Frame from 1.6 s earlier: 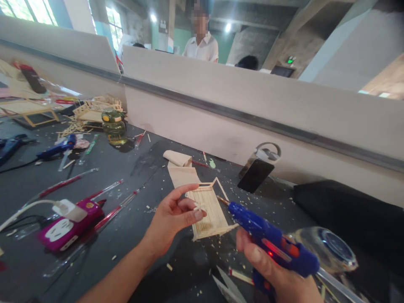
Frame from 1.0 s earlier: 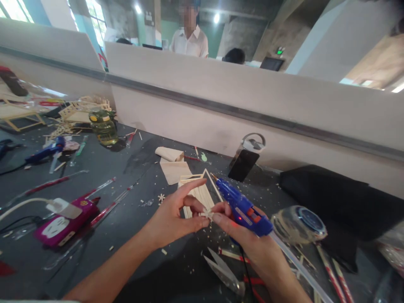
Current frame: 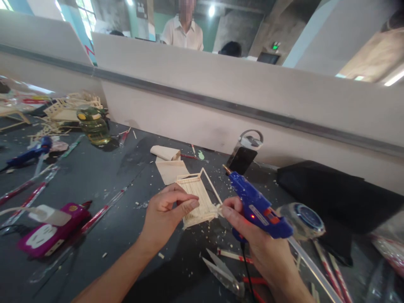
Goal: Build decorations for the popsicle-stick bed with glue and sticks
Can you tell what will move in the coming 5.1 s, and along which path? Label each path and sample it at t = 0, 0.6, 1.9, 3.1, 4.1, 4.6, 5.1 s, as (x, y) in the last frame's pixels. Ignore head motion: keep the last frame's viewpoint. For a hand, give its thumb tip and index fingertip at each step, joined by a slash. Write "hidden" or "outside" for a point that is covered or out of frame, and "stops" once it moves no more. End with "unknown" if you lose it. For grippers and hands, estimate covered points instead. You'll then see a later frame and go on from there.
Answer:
blue hot glue gun: (259, 209) (262, 207) (242, 224) (237, 227) (243, 222) (241, 223) (245, 221)
small wooden stick snowflake: (217, 210) (219, 204) (187, 197) (185, 199) (186, 196) stops
left hand: (199, 201)/(199, 202) (188, 196)/(190, 186) (190, 199)/(190, 194) (189, 200)/(191, 196) (189, 199)/(189, 195) (190, 200)/(191, 196) (189, 198)/(188, 194)
right hand: (224, 208)/(237, 220) (227, 204)/(237, 213) (221, 223)/(222, 231) (214, 228)/(226, 244) (221, 220)/(230, 242) (218, 225)/(232, 242) (225, 220)/(228, 235)

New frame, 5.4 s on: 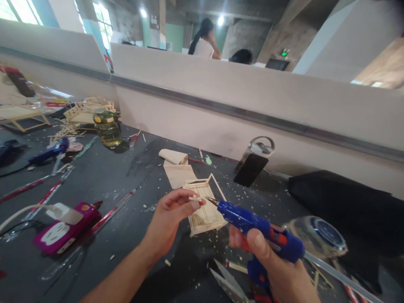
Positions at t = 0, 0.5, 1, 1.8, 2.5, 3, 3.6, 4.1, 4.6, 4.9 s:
blue hot glue gun: (263, 231) (253, 230) (253, 230) (254, 231) (249, 232) (249, 233) (252, 234) (354, 257) (342, 218) (327, 221)
small wooden stick snowflake: (196, 199) (192, 196) (194, 199) (195, 200) (192, 198) (191, 197) (190, 194) (189, 194) (195, 203) (191, 212)
left hand: (199, 203)/(197, 198) (195, 199)/(194, 197) (197, 203)/(197, 200) (197, 203)/(199, 201) (195, 200)/(196, 199) (195, 200)/(195, 200) (192, 198)/(192, 197) (191, 197)/(189, 196) (200, 209)/(196, 205) (194, 219)/(193, 215)
right hand: (245, 228)/(236, 236) (237, 230)/(233, 230) (236, 227)/(236, 244) (233, 227)/(246, 259) (229, 231)/(244, 260) (228, 232)/(241, 260) (232, 234)/(236, 251) (301, 247)/(316, 250) (330, 225)/(339, 220) (328, 229)/(329, 221)

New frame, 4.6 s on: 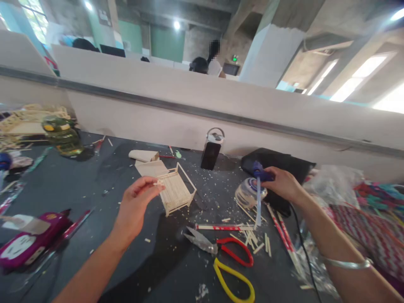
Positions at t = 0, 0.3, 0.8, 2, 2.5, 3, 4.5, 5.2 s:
blue hot glue gun: (261, 174) (254, 178) (257, 183) stops
small wooden stick snowflake: (160, 183) (157, 190) (150, 189) (141, 174) (153, 189) (166, 198) (188, 202) (189, 202)
left hand: (164, 185)/(161, 184) (160, 193)/(159, 192) (154, 194)/(153, 194) (144, 176)/(144, 175) (154, 193)/(153, 190) (168, 200)/(168, 200) (185, 202)/(187, 201) (186, 200)/(186, 202)
right hand: (256, 180)/(261, 176) (253, 182)/(256, 179) (223, 194)/(227, 208) (174, 215)/(171, 215) (164, 188)/(163, 196) (188, 204)/(184, 197) (193, 200)/(192, 199) (194, 198)/(195, 200)

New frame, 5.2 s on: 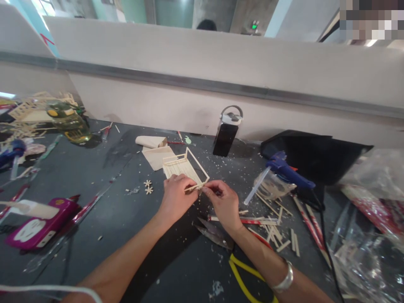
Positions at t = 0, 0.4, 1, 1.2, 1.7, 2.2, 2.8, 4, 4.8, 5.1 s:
right hand: (204, 187)/(205, 189) (204, 187)/(205, 189) (206, 188)/(205, 188) (204, 190)/(200, 183) (201, 188)/(195, 184) (199, 187)/(194, 187) (200, 187)/(194, 187) (200, 187)/(195, 186) (198, 186)/(202, 190) (197, 187)/(201, 189)

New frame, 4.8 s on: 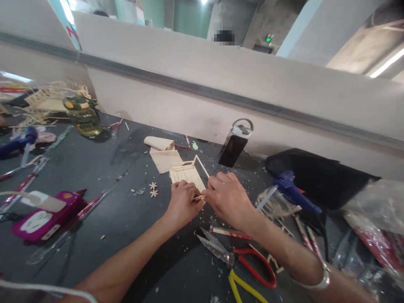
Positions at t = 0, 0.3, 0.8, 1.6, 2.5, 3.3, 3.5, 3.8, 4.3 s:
right hand: (206, 196)/(209, 200) (204, 196)/(207, 198) (204, 195)/(208, 199) (204, 195)/(209, 199) (204, 196)/(209, 197) (208, 195)/(214, 196) (208, 196)/(213, 197) (208, 194)/(212, 196) (222, 232)/(214, 231)

